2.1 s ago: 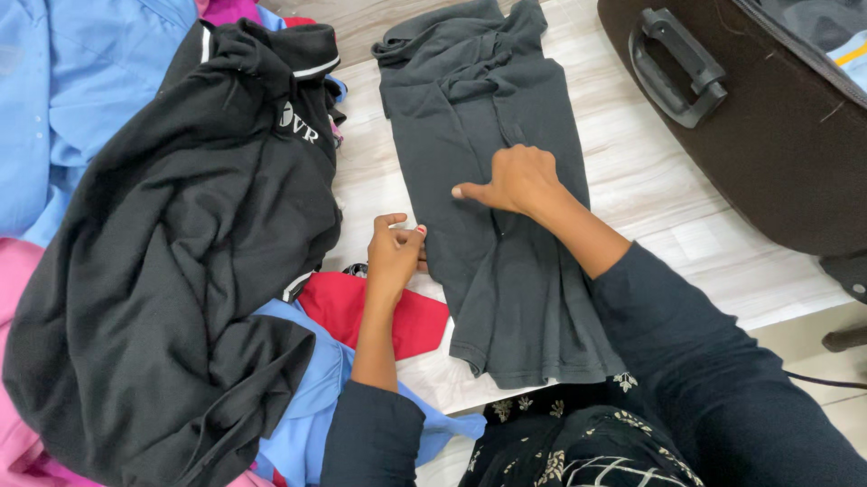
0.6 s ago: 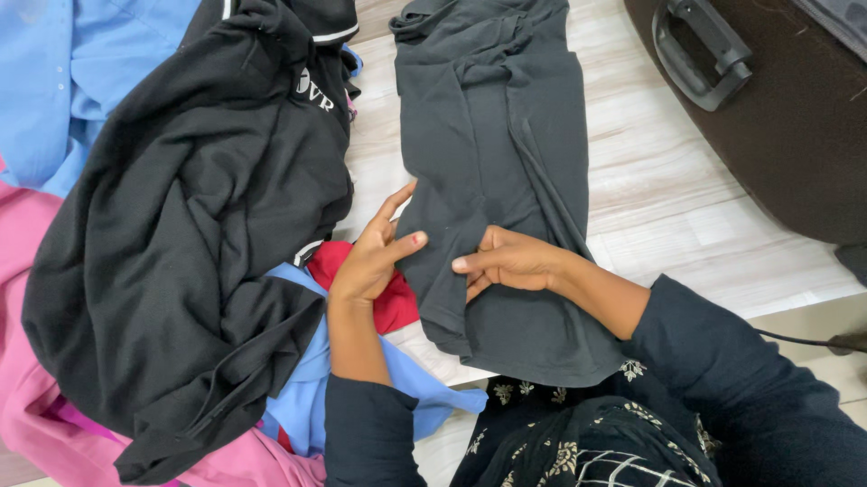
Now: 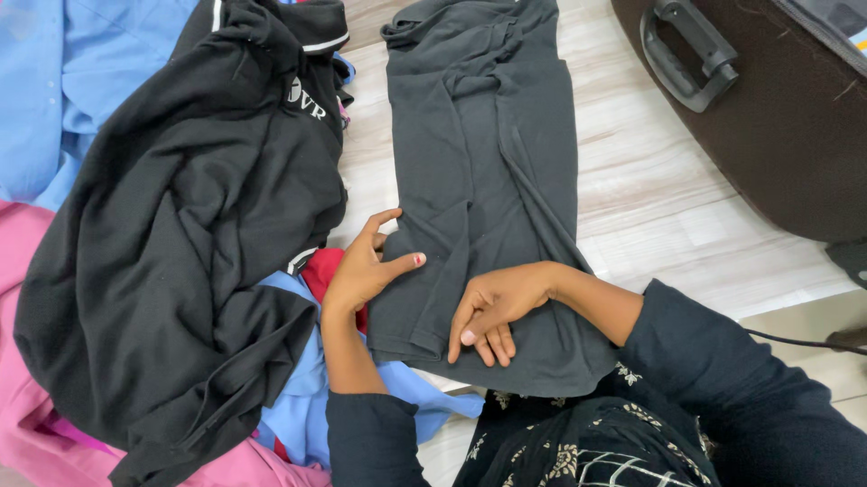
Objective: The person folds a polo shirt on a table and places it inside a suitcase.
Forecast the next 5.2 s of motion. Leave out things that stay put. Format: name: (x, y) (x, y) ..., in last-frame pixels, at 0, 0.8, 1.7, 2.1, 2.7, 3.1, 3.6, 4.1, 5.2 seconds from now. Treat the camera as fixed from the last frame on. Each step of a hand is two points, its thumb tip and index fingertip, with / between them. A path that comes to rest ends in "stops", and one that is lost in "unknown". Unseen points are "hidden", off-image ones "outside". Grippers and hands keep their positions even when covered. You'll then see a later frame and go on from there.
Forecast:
dark gray polo shirt: (484, 196) (496, 185) (497, 168) (501, 178) (501, 178) (500, 181) (497, 180) (499, 182) (498, 144)
left hand: (421, 267)/(402, 215) (473, 197)/(458, 151) (490, 208)/(467, 163) (488, 228)/(457, 224) (487, 244)/(495, 215) (447, 265)/(418, 192) (528, 246)/(532, 216) (513, 320)/(540, 304) (432, 221)/(410, 221)
right hand: (466, 337)/(456, 353) (534, 150)/(523, 122) (561, 153)/(545, 127) (579, 133)/(572, 127) (558, 172)/(575, 167) (566, 202)/(553, 167) (541, 157)/(529, 153) (544, 167)/(551, 152) (516, 144)/(503, 128)

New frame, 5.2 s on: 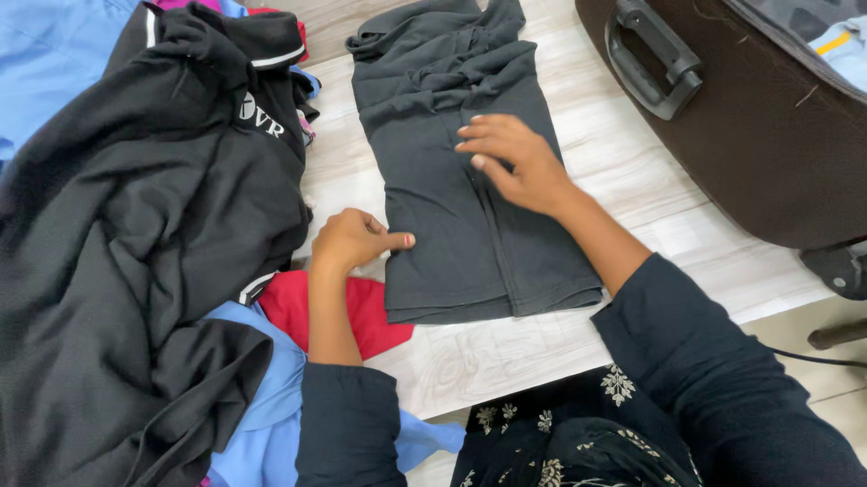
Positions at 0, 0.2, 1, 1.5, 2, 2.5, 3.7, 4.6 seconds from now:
dark gray polo shirt: (465, 162) (468, 167) (472, 169) (469, 173) (469, 163) (465, 139) (465, 142) (464, 147)
left hand: (402, 243)/(380, 245) (393, 281)/(377, 275) (386, 247)/(403, 183) (393, 251)/(441, 229) (398, 216)/(411, 213) (420, 226)/(388, 184) (391, 195)/(382, 210) (378, 242)/(407, 178)
right hand: (482, 162)/(468, 146) (456, 194)/(438, 165) (582, 194)/(548, 119) (537, 202)/(516, 199) (553, 146)/(541, 149) (536, 164)/(535, 148) (544, 131)/(562, 125) (578, 187)/(538, 124)

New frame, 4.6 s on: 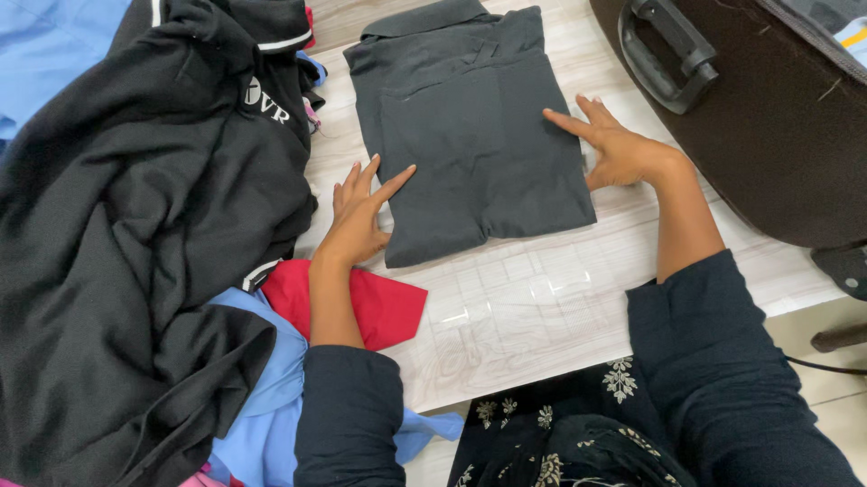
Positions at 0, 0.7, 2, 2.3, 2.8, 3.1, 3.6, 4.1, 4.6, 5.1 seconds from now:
dark gray polo shirt: (471, 138) (466, 143) (469, 159) (465, 135) (469, 144) (459, 141) (472, 160) (460, 97) (476, 166) (464, 151)
left hand: (382, 233)/(412, 168) (389, 190)/(376, 205) (380, 194)/(373, 201) (353, 171)/(349, 176) (429, 183)/(417, 141) (444, 197)/(417, 147) (514, 205)/(527, 141) (384, 137)/(387, 122) (404, 174)/(355, 136) (354, 153)/(346, 161)
right hand: (586, 182)/(547, 117) (561, 149)/(562, 145) (570, 160)/(575, 161) (570, 120)/(582, 147) (505, 157)/(499, 115) (511, 152)/(516, 118) (541, 122)/(543, 137) (643, 66)/(589, 54) (510, 191)/(508, 123) (537, 116)/(542, 82)

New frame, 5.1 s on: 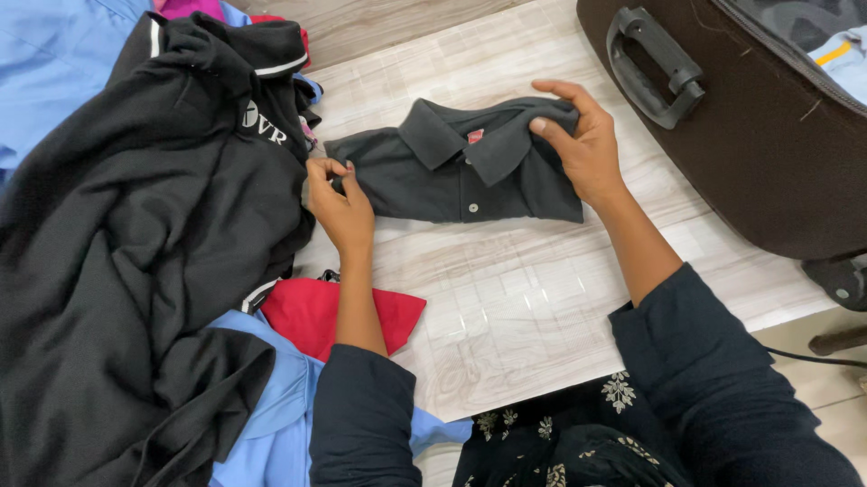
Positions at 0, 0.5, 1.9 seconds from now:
dark gray polo shirt: (458, 165) (460, 171) (786, 36)
left hand: (349, 169)/(342, 177) (383, 182)/(321, 152) (722, 40)/(735, 1)
right hand: (528, 130)/(532, 97) (516, 161)/(574, 124) outside

